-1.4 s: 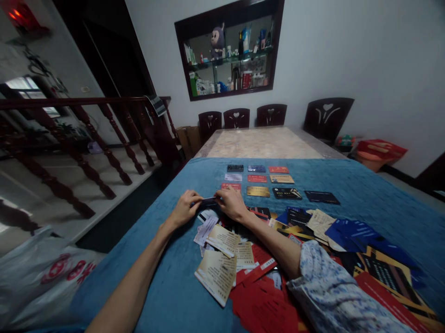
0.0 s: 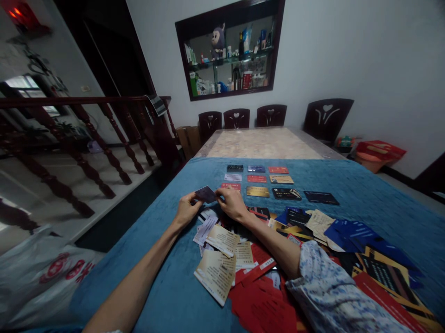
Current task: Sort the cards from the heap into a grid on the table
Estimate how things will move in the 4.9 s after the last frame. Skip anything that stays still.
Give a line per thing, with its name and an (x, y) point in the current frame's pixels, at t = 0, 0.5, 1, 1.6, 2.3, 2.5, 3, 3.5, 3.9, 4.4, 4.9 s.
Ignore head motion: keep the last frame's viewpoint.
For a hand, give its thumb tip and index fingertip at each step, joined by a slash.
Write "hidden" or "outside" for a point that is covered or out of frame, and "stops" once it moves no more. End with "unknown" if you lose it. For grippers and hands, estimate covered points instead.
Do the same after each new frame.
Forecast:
lavender card: (206, 195) (209, 198) (210, 198) (211, 198) (209, 195) (209, 192) (220, 180) (230, 174) stops
left hand: (203, 200)/(206, 197) (199, 198)/(202, 194) (202, 202)/(206, 196) (202, 204)/(207, 191) (202, 203)/(206, 189) (201, 200)/(206, 186) (211, 188)/(217, 178) (220, 179)/(225, 175) (224, 180)/(228, 177) stops
right hand: (218, 197)/(214, 197) (221, 196)/(215, 194) (224, 197)/(217, 193) (225, 202)/(217, 191) (222, 197)/(219, 191) (221, 195)/(219, 188) (228, 187)/(229, 180) (236, 179)/(237, 175) (239, 180)/(239, 176) stops

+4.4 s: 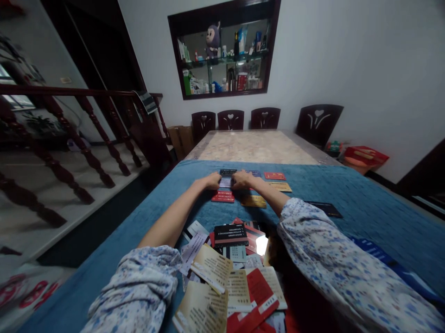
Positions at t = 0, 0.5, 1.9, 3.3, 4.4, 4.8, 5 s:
black VIP card with gold back: (211, 267) (211, 267) (211, 267) (195, 243) (192, 233) stops
left hand: (215, 188)/(220, 186) (216, 189)/(220, 186) (206, 213)/(212, 210) (187, 237)/(201, 223) (184, 237)/(192, 230) (187, 233)/(194, 230) (188, 233)/(192, 230)
right hand: (234, 189)/(234, 185) (233, 189)/(232, 183) (231, 203)/(227, 204) (205, 245)/(203, 237) (203, 242)/(207, 233) (206, 228)/(208, 230) (202, 232)/(206, 231)

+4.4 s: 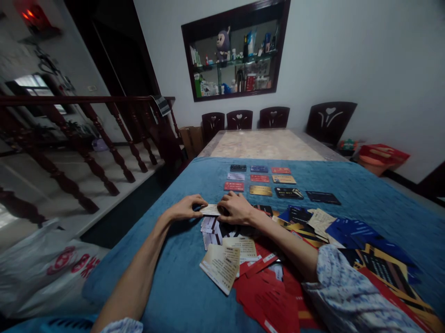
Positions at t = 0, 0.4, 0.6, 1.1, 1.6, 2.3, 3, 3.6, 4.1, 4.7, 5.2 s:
black VIP card with gold back: (211, 210) (212, 208) (212, 207) (211, 204) (212, 201) (214, 198) (216, 195) (217, 195) (218, 195) (237, 192) (267, 188)
left hand: (203, 215)/(209, 210) (206, 210)/(211, 210) (207, 211)/(210, 210) (201, 206)/(207, 208) (202, 206)/(212, 204) (206, 203)/(213, 195) (207, 199)/(211, 191) (207, 204)/(212, 190) (208, 202)/(213, 189) (224, 199)/(228, 187) (252, 195)/(253, 185)
right hand: (219, 219)/(222, 213) (220, 208)/(222, 211) (218, 211)/(221, 211) (225, 206)/(221, 206) (227, 203)/(223, 202) (227, 200)/(219, 192) (228, 198)/(219, 189) (228, 199)/(223, 188) (229, 200)/(224, 190) (244, 197)/(239, 188) (272, 195)/(267, 186)

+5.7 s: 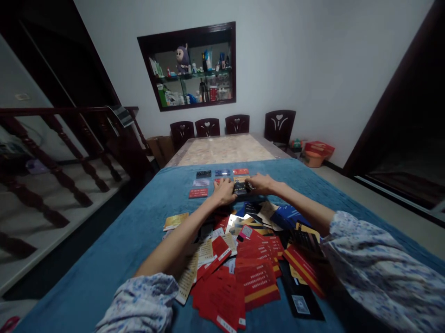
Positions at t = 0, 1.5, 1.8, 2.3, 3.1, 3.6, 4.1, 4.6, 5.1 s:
black card with white text: (226, 213) (226, 213) (226, 213) (226, 213) (200, 219) (200, 220) (200, 218) (199, 212) (199, 208)
left hand: (236, 196)/(235, 189) (238, 198)/(238, 191) (231, 195)/(234, 188) (201, 203)/(206, 199) (194, 226)/(199, 217) (192, 231)/(199, 220) (190, 224)/(197, 222) (189, 213)/(193, 214) (186, 215)/(196, 205)
right hand: (252, 194)/(247, 188) (255, 195)/(250, 190) (257, 195)/(251, 189) (240, 193)/(236, 188) (213, 226)/(206, 214) (214, 227)/(206, 215) (211, 219)/(211, 218) (208, 208)/(213, 213) (213, 206)/(204, 201)

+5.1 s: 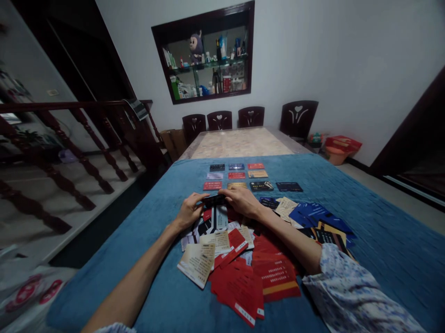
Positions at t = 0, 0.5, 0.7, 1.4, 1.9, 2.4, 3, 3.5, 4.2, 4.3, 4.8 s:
black card with white text: (213, 200) (214, 199) (214, 197) (214, 195) (214, 193) (216, 191) (215, 192) (215, 186) (216, 170) (216, 168) (217, 165)
left hand: (201, 205)/(210, 197) (201, 202)/(208, 195) (200, 200)/(207, 194) (201, 198)/(207, 191) (205, 199)/(209, 187) (207, 198)/(212, 184) (207, 200)/(212, 188) (206, 194)/(212, 186) (208, 179)/(213, 173) (209, 177)/(214, 171) (211, 172)/(214, 168)
right hand: (227, 198)/(218, 194) (227, 196)/(219, 191) (227, 195)/(218, 190) (226, 192)/(219, 188) (228, 195)/(219, 186) (226, 195)/(220, 182) (225, 198)/(220, 186) (224, 194)/(223, 186) (224, 177)/(223, 172) (224, 176)/(223, 170) (225, 171)/(223, 166)

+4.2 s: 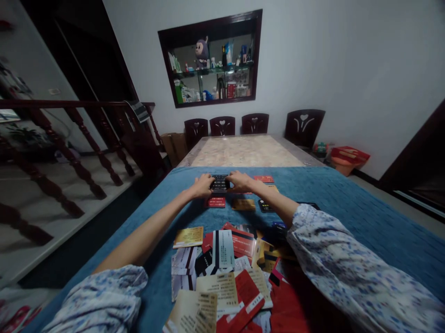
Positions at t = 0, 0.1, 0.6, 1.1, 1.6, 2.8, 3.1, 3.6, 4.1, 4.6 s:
left hand: (210, 192)/(216, 185) (211, 189)/(216, 183) (212, 183)/(216, 178) (212, 183)/(217, 181) (213, 183)/(217, 181) (206, 186)/(208, 185) (202, 194)/(204, 194) (195, 212)/(199, 214) (187, 228)/(190, 230) (189, 243)/(187, 236)
right hand: (229, 192)/(227, 184) (229, 189)/(227, 182) (229, 183)/(227, 177) (230, 180)/(227, 177) (230, 182)/(227, 178) (227, 180)/(225, 181) (220, 190)/(218, 192) (207, 213)/(205, 213) (197, 237)/(197, 228) (195, 250)/(200, 237)

